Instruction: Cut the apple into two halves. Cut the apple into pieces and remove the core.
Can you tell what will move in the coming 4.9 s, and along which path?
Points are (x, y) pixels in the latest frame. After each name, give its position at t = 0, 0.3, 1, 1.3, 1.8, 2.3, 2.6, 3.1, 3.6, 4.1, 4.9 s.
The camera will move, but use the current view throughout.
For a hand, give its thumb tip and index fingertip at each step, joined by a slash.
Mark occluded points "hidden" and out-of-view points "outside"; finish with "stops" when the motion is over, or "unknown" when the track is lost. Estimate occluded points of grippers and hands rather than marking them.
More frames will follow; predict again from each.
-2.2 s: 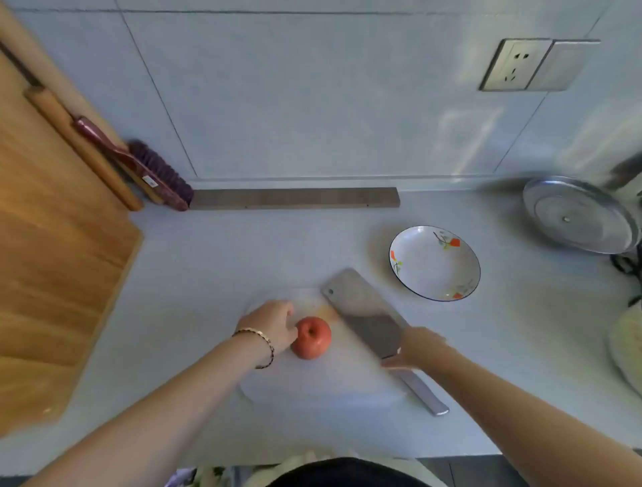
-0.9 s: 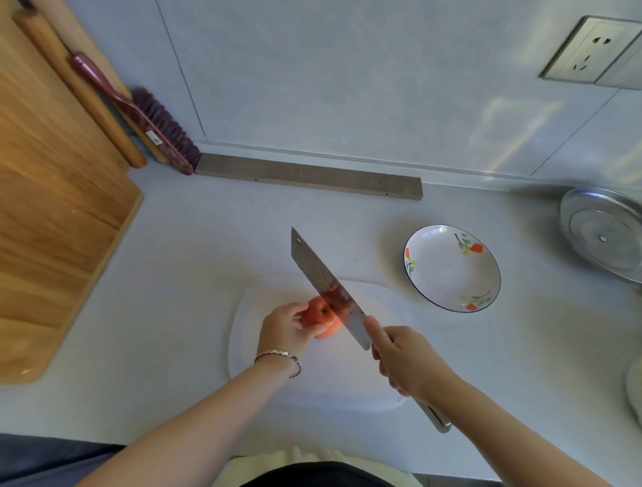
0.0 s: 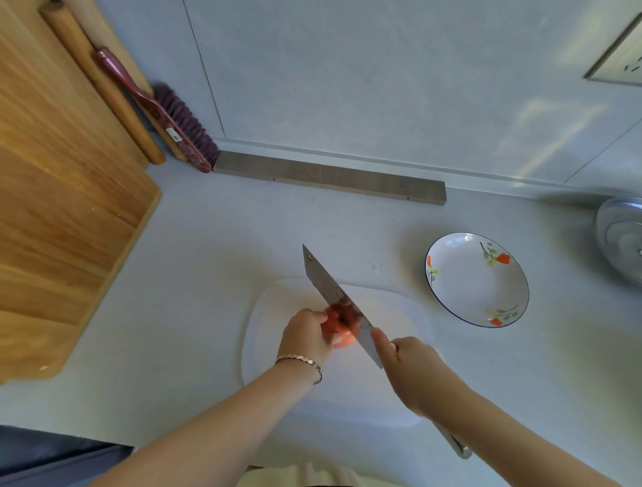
steel cleaver: (348, 312) (341, 308) (341, 309) (344, 311) (360, 314) (376, 315) (383, 319) (337, 326) (332, 334) (322, 325) (359, 317)
red apple: (339, 327) (341, 327) (350, 329) (348, 329) (325, 361) (305, 336) (328, 342) (321, 344) (321, 345) (323, 343) (317, 344)
left hand: (332, 325)/(325, 316) (330, 329)/(329, 321) (341, 336)/(338, 327) (343, 339)/(333, 318) (330, 382)/(320, 370) (310, 350)/(304, 305) (334, 359)/(324, 300) (319, 358)/(309, 327) (315, 350)/(312, 330) (315, 348)/(311, 338) (328, 356)/(319, 327)
right hand: (383, 330)/(384, 345) (370, 337)/(373, 342) (362, 339)/(377, 379) (361, 343)/(380, 382) (382, 336)/(394, 377) (399, 339)/(410, 383) (404, 342)/(415, 391) (357, 346)/(372, 389) (354, 366)/(362, 383) (339, 353)/(348, 389) (380, 346)/(392, 387)

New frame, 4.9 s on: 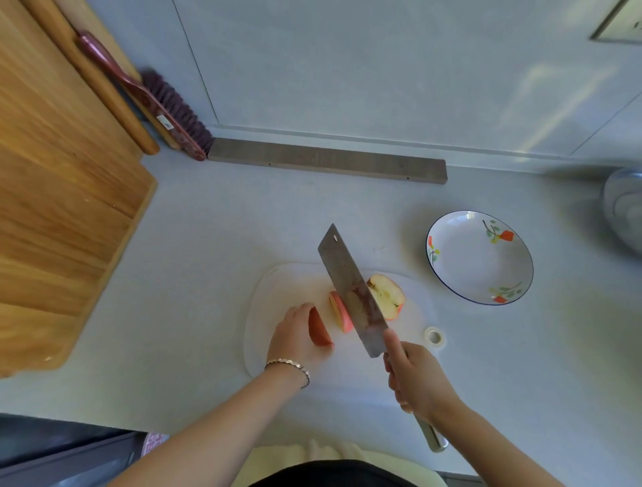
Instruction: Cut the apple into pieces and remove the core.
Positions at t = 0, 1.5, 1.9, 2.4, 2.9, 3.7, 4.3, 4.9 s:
steel cleaver: (359, 299) (339, 318) (350, 326) (341, 323) (340, 327) (323, 309) (350, 294) (374, 257)
red apple: (318, 327) (317, 328) (321, 327) (318, 331) (314, 330) (305, 332) (286, 328) (303, 335)
left hand: (330, 339)/(320, 311) (328, 343)/(321, 308) (330, 344)/(327, 308) (325, 319)/(312, 314) (316, 326)/(306, 319) (300, 326)/(301, 319) (281, 318)/(282, 313) (303, 263)/(335, 270)
right hand: (381, 327)/(394, 367) (356, 327)/(360, 375) (370, 333)/(381, 382) (359, 335)/(364, 382) (358, 339)/(363, 386) (342, 331)/(342, 373) (369, 317)/(377, 363) (404, 272)/(401, 318)

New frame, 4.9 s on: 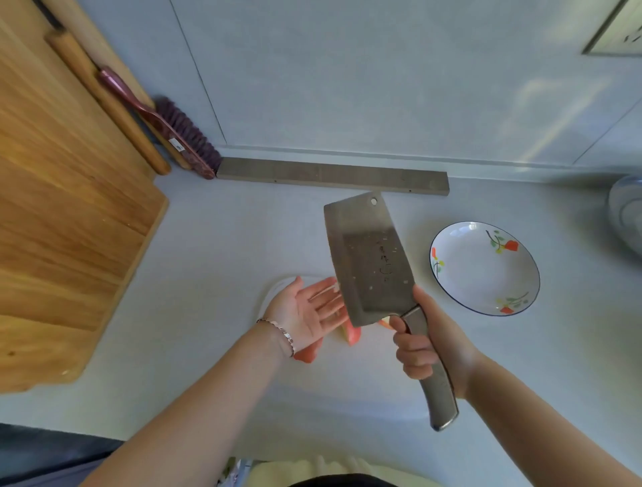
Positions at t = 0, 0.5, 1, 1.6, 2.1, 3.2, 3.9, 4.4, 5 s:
steel cleaver: (374, 269) (382, 286) (395, 290) (407, 297) (410, 304) (382, 327) (378, 337) (367, 329) (357, 317)
red apple quarter: (351, 329) (351, 329) (351, 329) (355, 333) (344, 337) (347, 337) (346, 340) (343, 339) (340, 337)
strip of apple core: hidden (316, 289) (292, 296) stops
left hand: (307, 277)/(338, 283) (318, 283)/(325, 289) (332, 306)/(336, 288) (351, 348)/(359, 308) (334, 336)/(348, 308) (350, 332)/(342, 320) (351, 331)/(344, 323) (344, 330)/(351, 327) (338, 328)/(340, 322)
right hand: (405, 283)/(403, 330) (413, 298)/(410, 342) (418, 305)/(428, 356) (431, 316)/(441, 367) (436, 327)/(444, 377) (406, 341)/(416, 391) (398, 345)/(411, 394) (384, 343)/(389, 391) (370, 338)/(369, 378)

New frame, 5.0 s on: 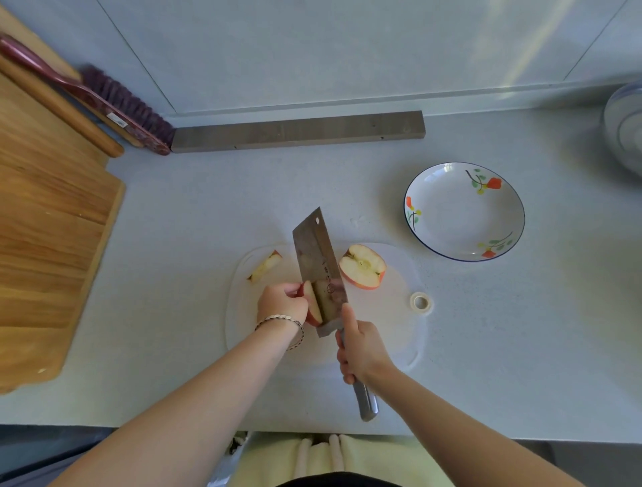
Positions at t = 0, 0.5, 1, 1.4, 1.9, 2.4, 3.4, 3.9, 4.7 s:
steel cleaver: (324, 281) (342, 263) (333, 282) (302, 302) (317, 291) (323, 219) (320, 217) (211, 290) (258, 292)
strip of apple core: (264, 266) (264, 266) (264, 266) (264, 266) (264, 266) (276, 257) (284, 238) (147, 367) hidden
strip of apple core: hidden hidden (308, 270) (285, 267) (241, 268) (241, 268) (245, 236) (59, 427) hidden
left hand: (309, 295)/(313, 288) (307, 285)/(309, 306) (278, 262)/(279, 263) (299, 265)/(299, 255) (229, 224)/(242, 224) (299, 274)/(262, 253) (280, 245)/(282, 247) (139, 383)/(143, 376) (236, 352)/(235, 319)
right hand: (341, 300)/(341, 342) (371, 290)/(388, 333) (349, 303)/(387, 297) (334, 305)/(384, 308) (344, 306)/(377, 287) (358, 246)/(398, 273) (353, 249)/(391, 276) (238, 294)/(274, 329) (281, 318)/(312, 348)

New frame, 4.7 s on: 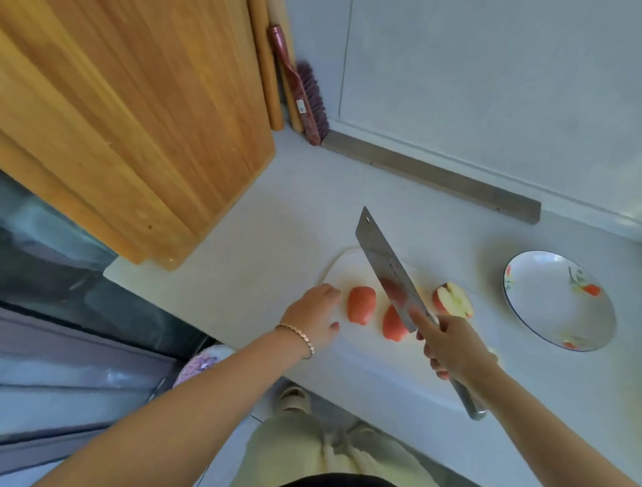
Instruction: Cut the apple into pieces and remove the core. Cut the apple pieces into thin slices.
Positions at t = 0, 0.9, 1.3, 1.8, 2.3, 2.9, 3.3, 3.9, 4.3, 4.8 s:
steel cleaver: (394, 278) (415, 286) (403, 275) (387, 280) (381, 279) (385, 276) (384, 287) (385, 275) (381, 280) (387, 277)
left hand: (336, 318)/(342, 292) (376, 313)/(371, 284) (367, 311)/(365, 281) (366, 309)/(366, 284) (374, 306)/(370, 286) (367, 310)/(363, 285) (371, 312)/(365, 291) (363, 309)/(361, 282) stops
right hand: (406, 306)/(420, 342) (430, 310)/(418, 348) (418, 299)/(410, 338) (401, 302)/(399, 344) (390, 307)/(387, 344) (398, 300)/(394, 340) (399, 307)/(399, 348) (402, 300)/(397, 339) (395, 304)/(398, 349) (399, 303)/(392, 335)

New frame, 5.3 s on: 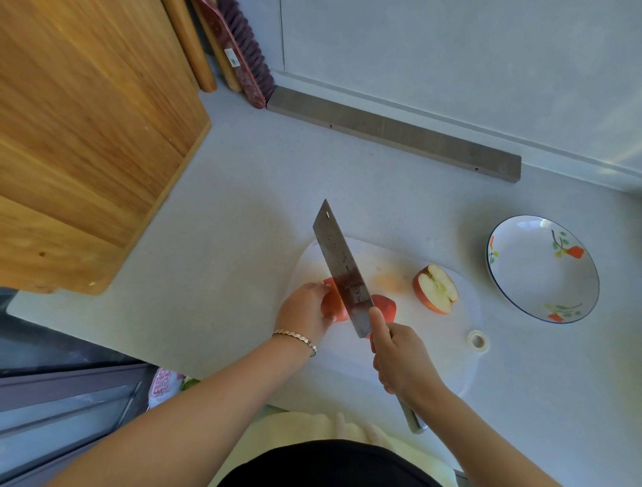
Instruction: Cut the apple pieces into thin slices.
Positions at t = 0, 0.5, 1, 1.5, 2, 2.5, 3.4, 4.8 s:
steel cleaver: (346, 276) (343, 283) (359, 276) (349, 279) (343, 283) (351, 277) (345, 290) (340, 282)
left hand: (333, 310)/(328, 281) (335, 309)/(334, 287) (332, 316)/(332, 286) (333, 312)/(330, 290) (334, 309)/(335, 290) (331, 312)/(328, 286) (332, 309)/(335, 293) (329, 303)/(338, 309)
right hand: (366, 307)/(372, 351) (363, 311)/(371, 358) (379, 307)/(376, 349) (366, 309)/(367, 354) (361, 317)/(368, 361) (371, 311)/(375, 358) (365, 324)/(370, 367) (359, 314)/(366, 357)

